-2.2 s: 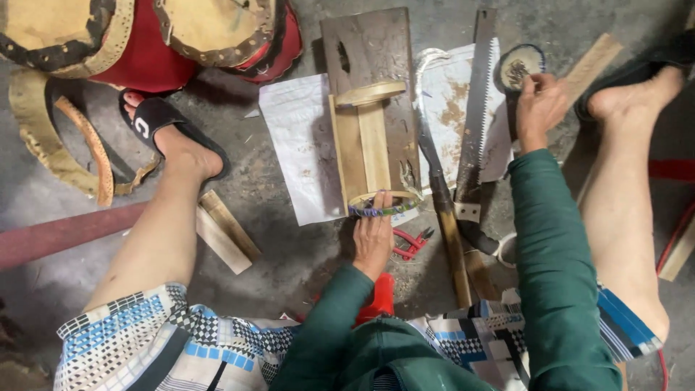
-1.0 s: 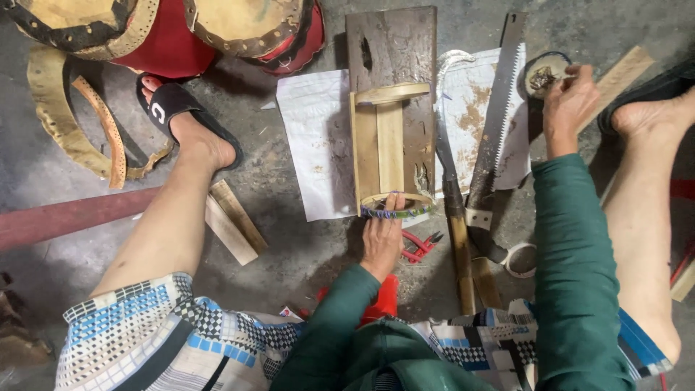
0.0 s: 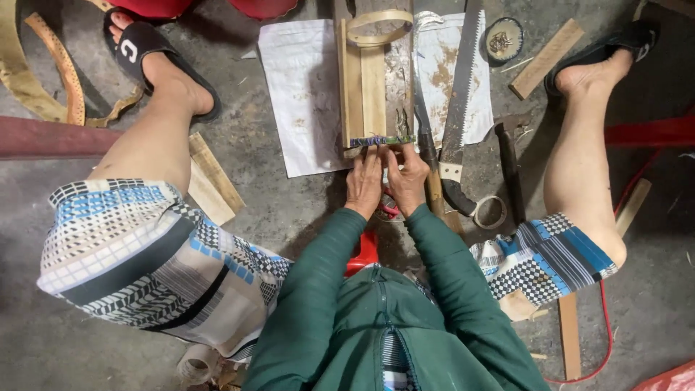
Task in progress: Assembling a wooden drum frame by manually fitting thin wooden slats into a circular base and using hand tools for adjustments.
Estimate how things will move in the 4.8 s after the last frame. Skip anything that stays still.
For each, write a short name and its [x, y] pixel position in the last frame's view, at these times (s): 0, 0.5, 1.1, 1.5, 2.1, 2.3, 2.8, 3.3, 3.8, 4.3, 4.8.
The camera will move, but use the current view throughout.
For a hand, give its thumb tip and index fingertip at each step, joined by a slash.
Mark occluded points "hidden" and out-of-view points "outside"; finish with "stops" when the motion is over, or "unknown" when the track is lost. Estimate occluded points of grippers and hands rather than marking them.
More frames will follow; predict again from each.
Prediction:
red-handled pliers: [389, 206] [389, 206] [389, 206] [389, 206] [389, 206] [389, 206] [389, 206] [396, 204] [404, 202] [414, 198] [395, 174]
left hand: [376, 169]/[378, 156] [377, 174]/[382, 151] [376, 154]/[378, 148] [379, 149]/[379, 150] stops
right hand: [389, 149]/[389, 147] [388, 142]/[390, 152] [388, 143]/[385, 144] [387, 140]/[382, 142] [388, 146]/[382, 146] [391, 149]/[383, 147] [404, 151]/[392, 149] [380, 203]/[385, 178] [383, 207]/[393, 191] [424, 222]/[428, 198] [394, 193]/[405, 168]

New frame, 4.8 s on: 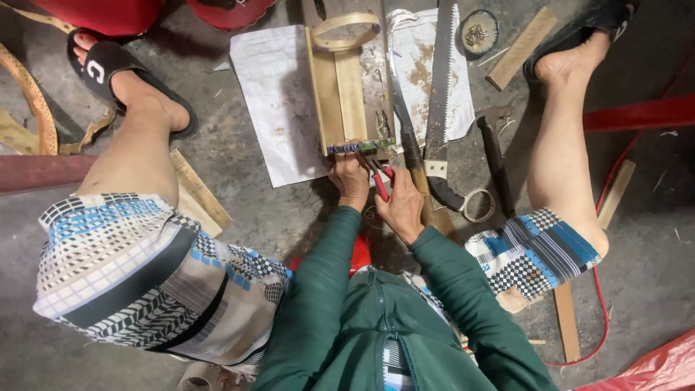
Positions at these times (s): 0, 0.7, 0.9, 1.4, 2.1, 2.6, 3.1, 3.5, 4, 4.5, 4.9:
wooden drum frame with two hoops: [343, 86] [344, 91] [346, 90] [281, 107] [278, 118] [278, 118] [278, 118] [278, 118] [291, 102] [352, 79] [343, 78]
red-handled pliers: [379, 176] [399, 185] [396, 185] [394, 200] stops
left hand: [362, 150]/[363, 159] [361, 151]/[361, 156] [361, 150]/[361, 156] [294, 119]/[297, 130] outside [511, 264]/[511, 262] [528, 381]/[536, 382] [344, 208]/[339, 202] [316, 161]/[290, 146] [330, 144]/[316, 120] [323, 145]/[308, 126]
right hand: [380, 195]/[388, 169] [385, 194]/[407, 184] [383, 196]/[408, 178] [306, 307]/[306, 287] [583, 21]/[546, 13] [474, 59]/[473, 61] [589, 22]/[556, 24] [295, 168]/[283, 139] [349, 142]/[345, 144] [379, 139]/[373, 138] [369, 136]/[362, 136]

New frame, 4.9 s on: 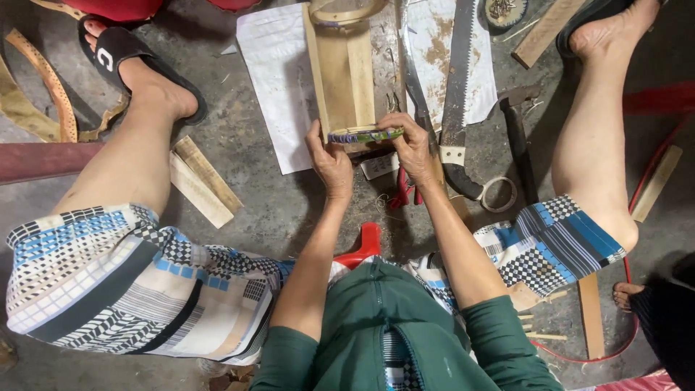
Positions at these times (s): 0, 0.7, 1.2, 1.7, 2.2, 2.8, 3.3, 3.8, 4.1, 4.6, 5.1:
wooden drum frame with two hoops: [347, 72] [340, 83] [335, 82] [340, 79] [340, 79] [340, 81] [341, 80] [342, 78] [348, 72] stops
left hand: [337, 136]/[321, 117] [321, 141]/[307, 119] [320, 144]/[304, 121] [326, 140]/[309, 119] [334, 142]/[312, 120] [335, 142]/[313, 115] [335, 143]/[314, 113] [339, 144]/[313, 114] [337, 146]/[318, 119] [340, 139]/[318, 114] [352, 144]/[327, 128]
right hand: [384, 128]/[376, 128] [381, 138]/[381, 115] [383, 138]/[380, 121] [377, 137]/[377, 127] [376, 137]/[378, 127] [372, 141]/[377, 123] [376, 138]/[376, 122] [377, 137]/[375, 122] [375, 138]/[374, 122] [377, 138]/[374, 122] [382, 128]/[382, 123]

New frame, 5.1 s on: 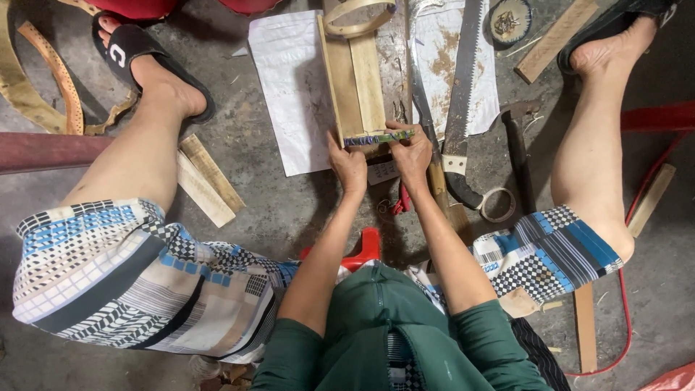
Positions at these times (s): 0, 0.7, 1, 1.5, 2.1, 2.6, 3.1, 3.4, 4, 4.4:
left hand: [356, 148]/[332, 131] [350, 142]/[335, 127] [351, 143]/[330, 128] [349, 145]/[328, 128] [347, 137]/[336, 118] [350, 145]/[341, 121] [356, 141]/[345, 120] [353, 139]/[342, 119] [351, 139]/[342, 121] [357, 151]/[350, 141]

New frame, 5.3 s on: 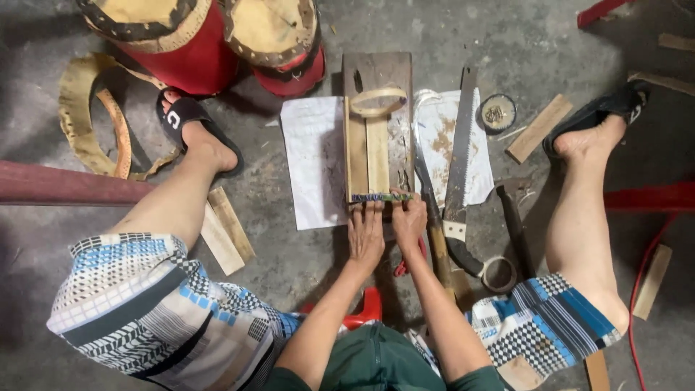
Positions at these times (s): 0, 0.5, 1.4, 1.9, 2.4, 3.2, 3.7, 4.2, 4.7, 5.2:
small round dish of nails: [496, 113] [496, 113] [496, 113] [496, 113] [496, 113] [496, 113] [496, 113] [496, 113] [503, 103] [486, 148]
right hand: [393, 193]/[392, 190] [397, 195]/[400, 200] [480, 169]/[483, 162] [496, 161]/[497, 158] [496, 165]/[496, 160] [459, 161]/[457, 160] [491, 168]/[489, 167] [506, 164]/[521, 147] [483, 148]/[492, 130] [476, 186]/[479, 177]

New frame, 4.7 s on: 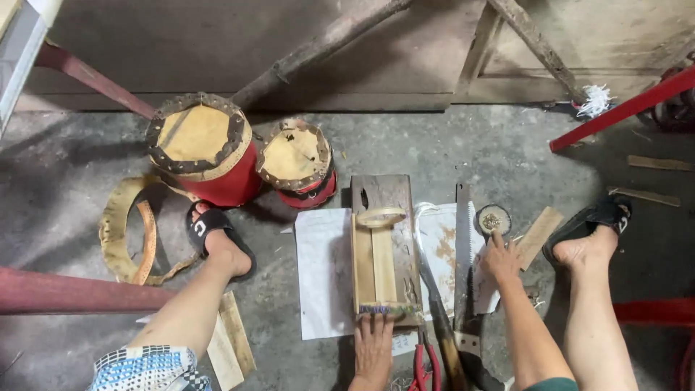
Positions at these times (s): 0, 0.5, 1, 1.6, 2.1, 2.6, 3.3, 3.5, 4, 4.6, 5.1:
wooden drum frame with two hoops: [378, 263] [376, 263] [376, 259] [377, 258] [379, 255] stops
small round dish of nails: [493, 220] [483, 261] stops
left hand: [383, 346]/[390, 314] [384, 346]/[388, 313] [383, 342]/[388, 310] [385, 343]/[389, 308] [384, 343]/[389, 305] [385, 342]/[390, 304] [385, 333]/[391, 304] [386, 334]/[391, 303] [385, 327]/[389, 309] [385, 329]/[389, 310] [389, 308]/[389, 306]
right hand: [482, 257]/[489, 240] [481, 296]/[482, 286] [481, 273]/[485, 268] [483, 268]/[484, 261] [485, 263]/[486, 258] [488, 261]/[488, 259] [434, 301]/[439, 297] [404, 313]/[406, 308] [397, 303]/[397, 311] stops

